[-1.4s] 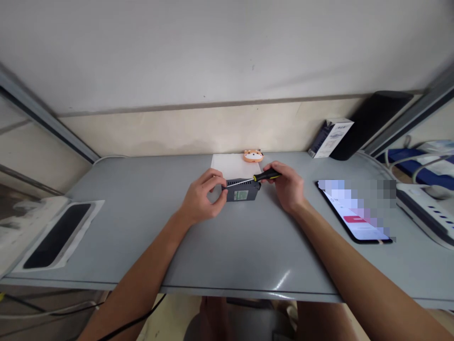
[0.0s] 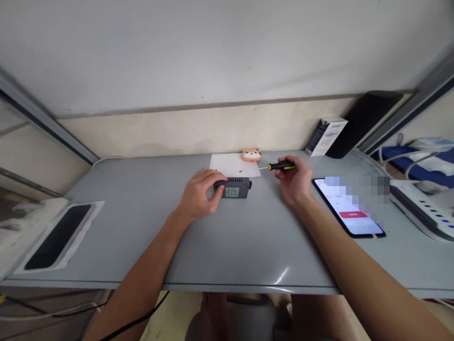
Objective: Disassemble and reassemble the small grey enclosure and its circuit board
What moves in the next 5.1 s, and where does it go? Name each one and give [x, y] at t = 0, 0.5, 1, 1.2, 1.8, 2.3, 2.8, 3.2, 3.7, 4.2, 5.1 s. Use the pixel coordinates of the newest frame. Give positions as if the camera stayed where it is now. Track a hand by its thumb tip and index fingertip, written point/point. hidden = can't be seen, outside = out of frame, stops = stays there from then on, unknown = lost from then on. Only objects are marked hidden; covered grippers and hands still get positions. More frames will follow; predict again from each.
black and yellow screwdriver: [271, 167] [273, 172] [272, 172] [273, 172] [257, 165] [240, 171] [240, 171] [249, 164] [259, 163] [264, 166] [265, 168]
left hand: [220, 184]/[227, 184] [234, 188]/[242, 182] [233, 188]/[244, 185] [230, 187]/[244, 186] [238, 190]/[250, 187] [198, 165]/[207, 164] [215, 176]/[219, 173] [222, 186]/[226, 184] [226, 192]/[225, 182] [226, 181]/[225, 177] [226, 207]/[230, 183]
right hand: [286, 157]/[286, 161] [287, 158]/[287, 162] [286, 157]/[286, 162] [287, 157]/[286, 163] [269, 155]/[265, 162] [247, 175]/[241, 172] [248, 172]/[243, 169] [259, 157]/[256, 163] [274, 152]/[269, 161] [280, 154]/[277, 162] [281, 155]/[280, 163]

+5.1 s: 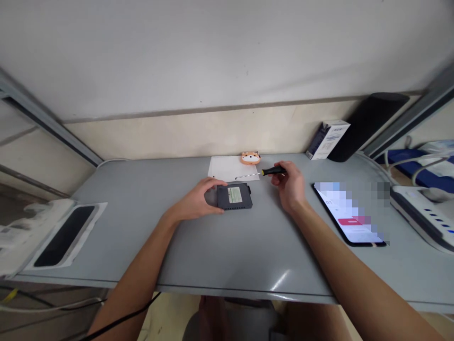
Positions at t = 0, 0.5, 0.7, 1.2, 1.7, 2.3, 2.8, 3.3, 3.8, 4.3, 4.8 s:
black and yellow screwdriver: [263, 172] [264, 172] [261, 172] [251, 174] [251, 176] [235, 176] [248, 170] [267, 173] stops
left hand: [224, 211]/[228, 187] [224, 188]/[224, 194] [221, 184]/[222, 197] [207, 176]/[214, 179] [212, 187]/[222, 187] [198, 177]/[211, 177] [222, 191]/[226, 178] [223, 190]/[228, 180] [232, 190]/[239, 183] stops
right hand: [279, 160]/[278, 168] [279, 160]/[279, 167] [277, 160]/[278, 167] [266, 162]/[264, 170] [266, 163]/[265, 170] [243, 177]/[240, 174] [260, 164]/[257, 168] [280, 163]/[280, 167] [279, 161]/[280, 168] [279, 164]/[279, 168] [279, 164]/[280, 168]

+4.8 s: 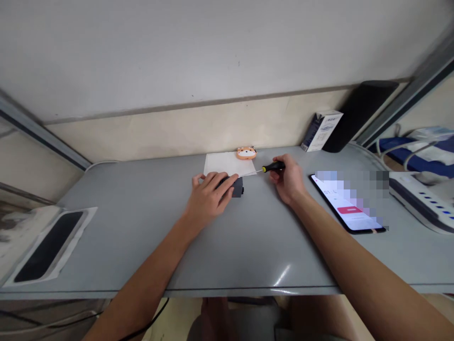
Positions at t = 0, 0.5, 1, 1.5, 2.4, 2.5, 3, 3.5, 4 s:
black and yellow screwdriver: [265, 169] [269, 166] [276, 168] [266, 190] [263, 196] [262, 195] [261, 196] [237, 198] [245, 193]
left hand: [229, 186]/[237, 177] [227, 187]/[233, 179] [219, 182]/[215, 175] [217, 181]/[222, 184] [214, 180]/[221, 179] [214, 180]/[222, 179] [214, 183]/[223, 182] stops
right hand: [276, 157]/[276, 161] [282, 158]/[282, 160] [290, 150]/[288, 159] [269, 171]/[274, 181] [265, 177]/[269, 188] [265, 177]/[267, 188] [264, 177]/[268, 188] [241, 186]/[242, 192] [253, 175]/[256, 184]

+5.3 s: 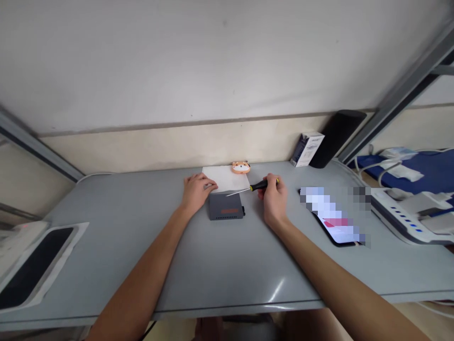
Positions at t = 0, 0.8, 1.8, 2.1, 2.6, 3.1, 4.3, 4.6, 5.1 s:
grey enclosure cover: [226, 206] [228, 212] [217, 217] [217, 217] [218, 218] [218, 221] [216, 216] [216, 215] [232, 211]
black and yellow screwdriver: [253, 188] [262, 186] [251, 206] [249, 208] [248, 208] [260, 189] [256, 186] [262, 188] [261, 209]
left hand: [214, 186]/[217, 188] [220, 208]/[222, 201] [213, 194]/[224, 203] [213, 194]/[224, 202] [215, 195]/[223, 203] [236, 207]/[235, 207] [209, 188]/[211, 187] [211, 220]/[221, 198] [233, 223]/[233, 201]
right hand: [267, 173]/[265, 182] [278, 171]/[275, 180] [258, 184]/[258, 192] [254, 185]/[256, 195] [253, 185]/[255, 194] [274, 173]/[272, 180] [272, 170]/[271, 180] [275, 171]/[274, 180] [265, 184]/[270, 195]

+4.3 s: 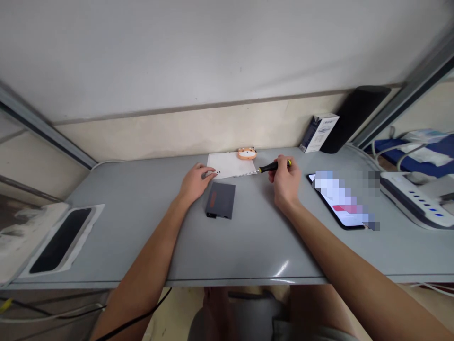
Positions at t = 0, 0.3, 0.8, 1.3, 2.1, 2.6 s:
grey enclosure cover: [221, 200] [221, 199] [236, 196] stops
black and yellow screwdriver: [261, 170] [266, 171] [265, 191] [268, 185] [275, 178] [240, 190]
left hand: [214, 173]/[216, 172] [216, 203]/[226, 182] [237, 206]/[238, 186] [235, 211]/[229, 188] [235, 208]/[229, 186] [224, 187]/[223, 189]
right hand: [277, 153]/[277, 164] [281, 154]/[280, 163] [270, 166]/[275, 177] [278, 162]/[280, 176] [294, 157]/[292, 172] [247, 174]/[251, 182]

